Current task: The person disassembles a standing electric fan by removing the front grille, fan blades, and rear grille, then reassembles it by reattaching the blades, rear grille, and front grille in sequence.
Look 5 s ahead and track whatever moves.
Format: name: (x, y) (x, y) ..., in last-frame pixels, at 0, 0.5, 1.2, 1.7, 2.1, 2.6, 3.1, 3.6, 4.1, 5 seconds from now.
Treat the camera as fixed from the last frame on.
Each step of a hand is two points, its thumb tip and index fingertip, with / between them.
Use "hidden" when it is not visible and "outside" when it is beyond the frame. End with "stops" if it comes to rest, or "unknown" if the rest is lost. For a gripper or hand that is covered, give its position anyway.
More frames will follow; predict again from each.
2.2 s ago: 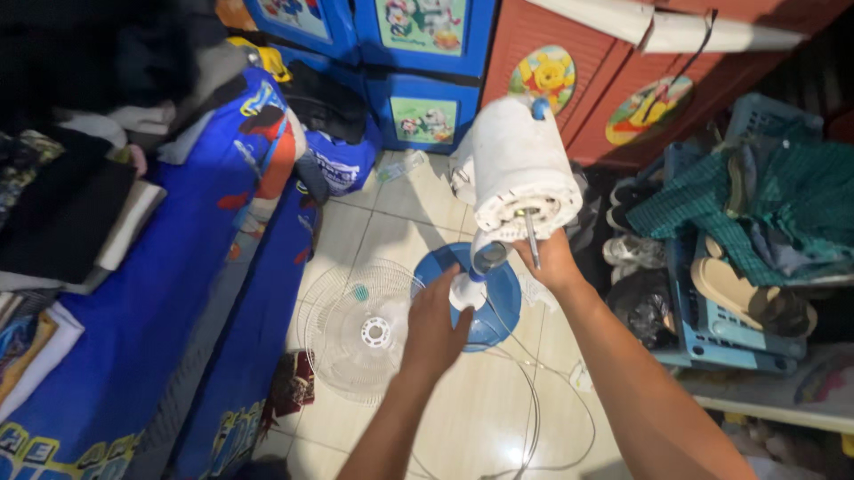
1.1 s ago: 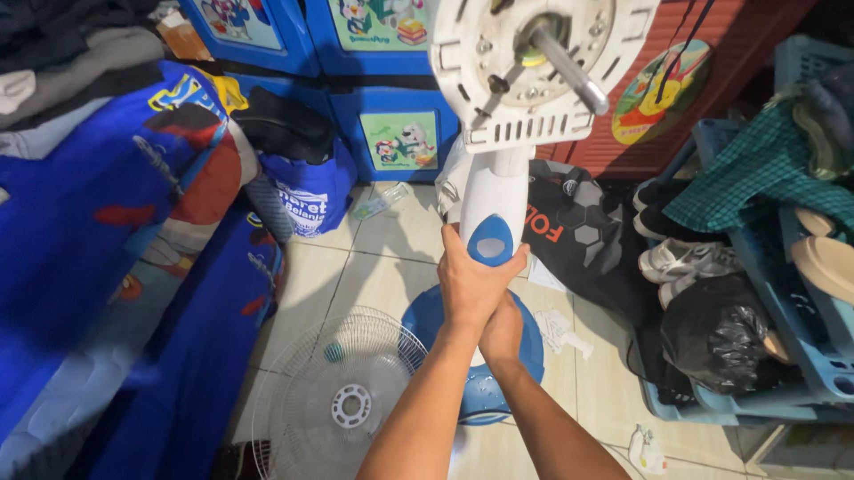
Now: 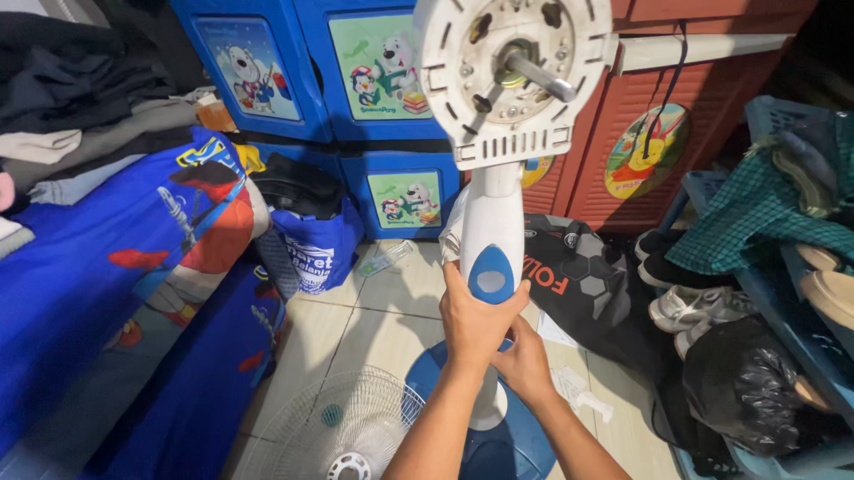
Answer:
white and blue standing fan: (491, 279) (490, 282) (490, 275) (500, 245) (507, 180) (510, 145) (507, 143) (518, 141) (532, 133) (561, 149)
left hand: (528, 286)/(471, 262) (524, 288)/(468, 269) (526, 285)/(466, 253) (543, 254)/(480, 228) (563, 193)/(487, 170) (579, 161)/(490, 140) (579, 161)/(488, 136) (595, 158)/(496, 133) (640, 140)/(524, 124) (668, 173)/(546, 148)
right hand: (479, 350)/(492, 317) (470, 361)/(490, 314) (474, 358)/(509, 325) (472, 354)/(492, 334) (471, 358)/(490, 338) (475, 362)/(500, 334) (472, 366)/(502, 337) (484, 364)/(510, 328) (512, 388)/(534, 341) (508, 383)/(533, 327)

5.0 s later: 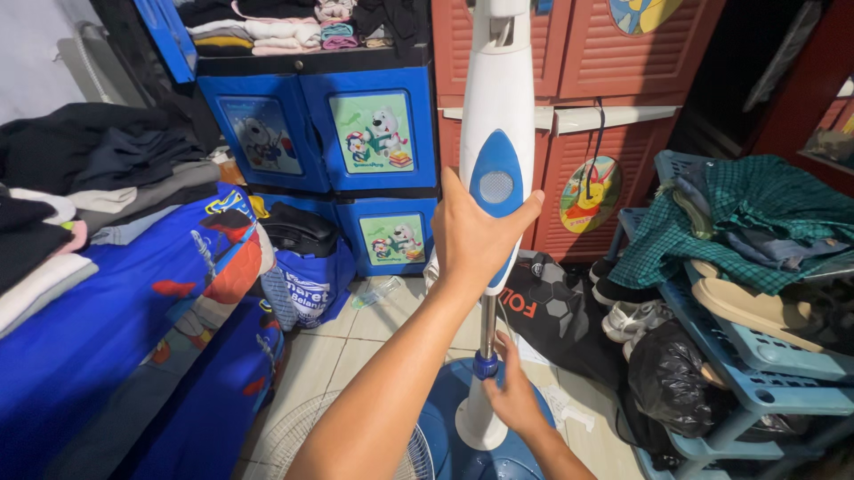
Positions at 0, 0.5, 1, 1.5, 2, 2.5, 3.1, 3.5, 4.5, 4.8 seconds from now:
white and blue standing fan: (496, 187) (496, 189) (495, 190) (499, 203) (497, 204) (496, 208) (495, 206) (496, 205) (491, 208) (482, 215)
left hand: (540, 195)/(476, 184) (539, 196)/(475, 184) (543, 200)/(477, 190) (544, 209)/(480, 198) (546, 210)/(482, 201) (544, 212)/(479, 203) (543, 214)/(478, 203) (545, 213)/(480, 202) (539, 222)/(483, 197) (520, 243)/(496, 187)
right hand: (479, 375)/(497, 327) (474, 374)/(499, 339) (481, 382)/(500, 329) (471, 382)/(492, 347) (478, 388)/(498, 340) (472, 382)/(498, 354) (478, 387)/(497, 341) (483, 382)/(493, 351) (471, 329)/(481, 333) (463, 344)/(476, 348)

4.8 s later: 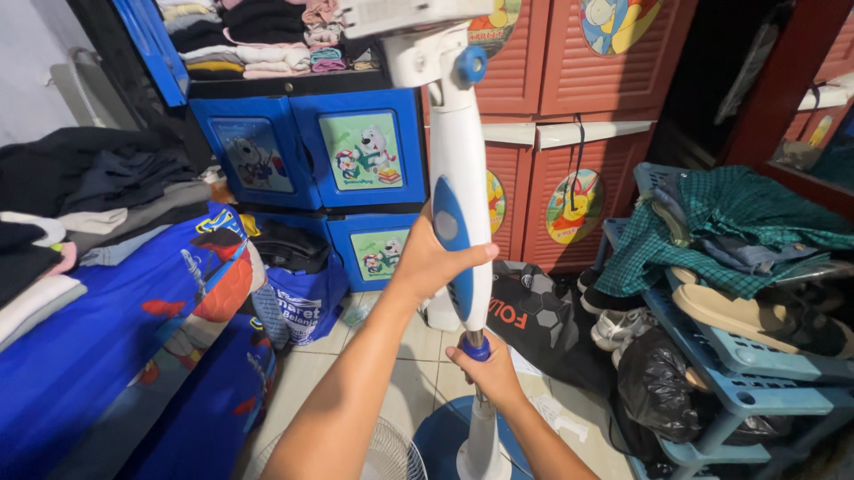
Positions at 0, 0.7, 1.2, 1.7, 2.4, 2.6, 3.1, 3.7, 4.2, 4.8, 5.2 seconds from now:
white and blue standing fan: (462, 224) (458, 221) (465, 215) (468, 196) (467, 211) (482, 220) (472, 200) (490, 208) (482, 222) (493, 237) (484, 285)
left hand: (494, 248)/(471, 197) (483, 237)/(450, 200) (479, 229)/(470, 199) (490, 191)/(460, 168) (487, 214)/(461, 186) (494, 233)/(482, 201) (484, 202)/(463, 181) (516, 208)/(478, 189) (517, 217)/(474, 201) (524, 240)/(484, 215) (510, 290)/(473, 261)
right hand: (449, 351)/(462, 353) (463, 393)/(483, 375) (467, 399)/(482, 378) (470, 399)/(480, 380) (465, 401)/(474, 380) (467, 404)/(476, 386) (462, 404)/(471, 378) (462, 402)/(475, 384) stops

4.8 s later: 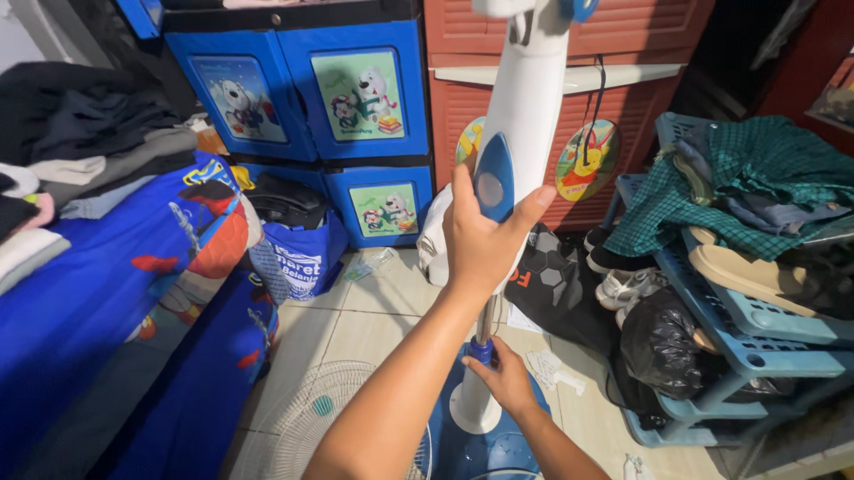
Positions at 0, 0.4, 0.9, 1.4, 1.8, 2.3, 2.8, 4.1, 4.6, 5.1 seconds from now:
white and blue standing fan: (504, 191) (492, 243) (485, 280) (478, 249) (482, 177) (451, 136) (369, 218) (343, 279) stops
left hand: (547, 192)/(500, 164) (524, 249)/(482, 216) (512, 290)/(468, 255) (516, 251)/(464, 217) (536, 185)/(470, 144) (497, 128)/(438, 109) (355, 182)/(345, 179) (325, 243)/(323, 246) (319, 246)/(316, 250) (322, 248)/(325, 252)
right hand: (465, 360)/(478, 343) (465, 361)/(475, 344) (467, 361)/(480, 344) (462, 358)/(476, 342) (465, 358)/(476, 340) (488, 375)/(505, 354) (531, 415)/(545, 398) (519, 451)/(509, 399) (501, 442)/(500, 408) (495, 436)/(491, 432)

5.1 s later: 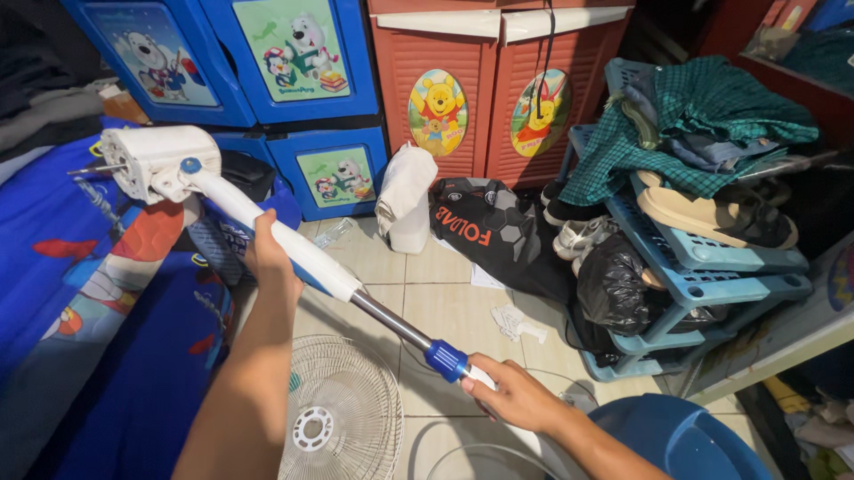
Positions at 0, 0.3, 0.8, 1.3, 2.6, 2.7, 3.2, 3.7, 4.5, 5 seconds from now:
white and blue standing fan: (296, 249) (305, 248) (317, 251) (315, 256) (340, 194) (348, 188) (417, 215) (473, 223) (497, 265) (485, 274)
left hand: (270, 211)/(275, 218) (281, 213)/(281, 218) (293, 216)/(287, 216) (281, 226)/(291, 214) (283, 168)/(351, 140) (298, 170)/(358, 141) (400, 204)/(427, 164) (489, 226)/(486, 195) (525, 278)/(491, 237) (517, 285)/(478, 242)
right hand: (463, 382)/(460, 379) (468, 380)/(471, 379) (479, 395)/(493, 357) (473, 391)/(481, 373) (435, 342)/(447, 324) (428, 336)/(441, 317) (467, 301)/(470, 296) (496, 303)/(490, 304) (466, 359)/(483, 331) (463, 374)/(490, 330)

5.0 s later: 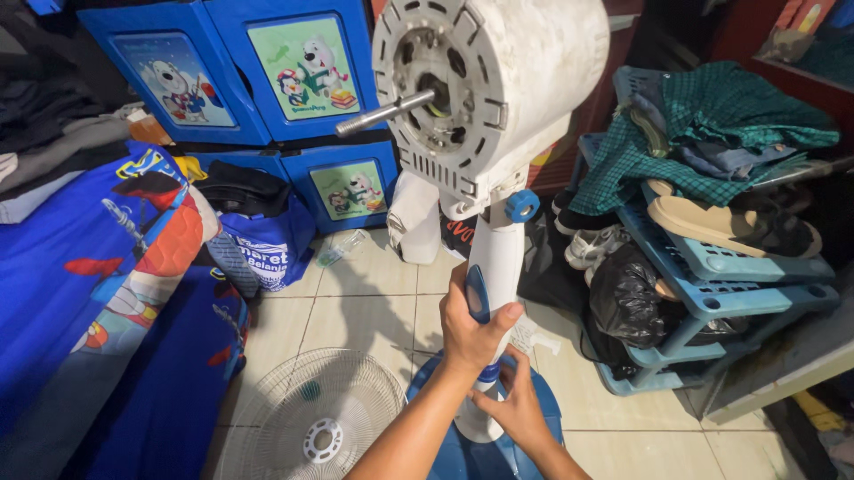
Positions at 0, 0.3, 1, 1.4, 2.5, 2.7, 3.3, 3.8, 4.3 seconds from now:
white and blue standing fan: (491, 291) (493, 293) (494, 300) (490, 297) (488, 301) (486, 300) (486, 302) (487, 305) (488, 308)
left hand: (520, 304)/(482, 259) (522, 308)/(483, 261) (526, 310)/(479, 263) (523, 312)/(479, 266) (514, 314)/(474, 267) (515, 314)/(472, 266) (515, 317)/(472, 268) (516, 319)/(472, 265) (504, 322)/(471, 265)
right hand: (471, 392)/(499, 347) (477, 385)/(506, 344) (471, 384)/(484, 340) (471, 383)/(503, 359) (460, 382)/(476, 338) (468, 378)/(496, 349) (466, 382)/(496, 347) (464, 380)/(481, 341) (466, 381)/(496, 348)

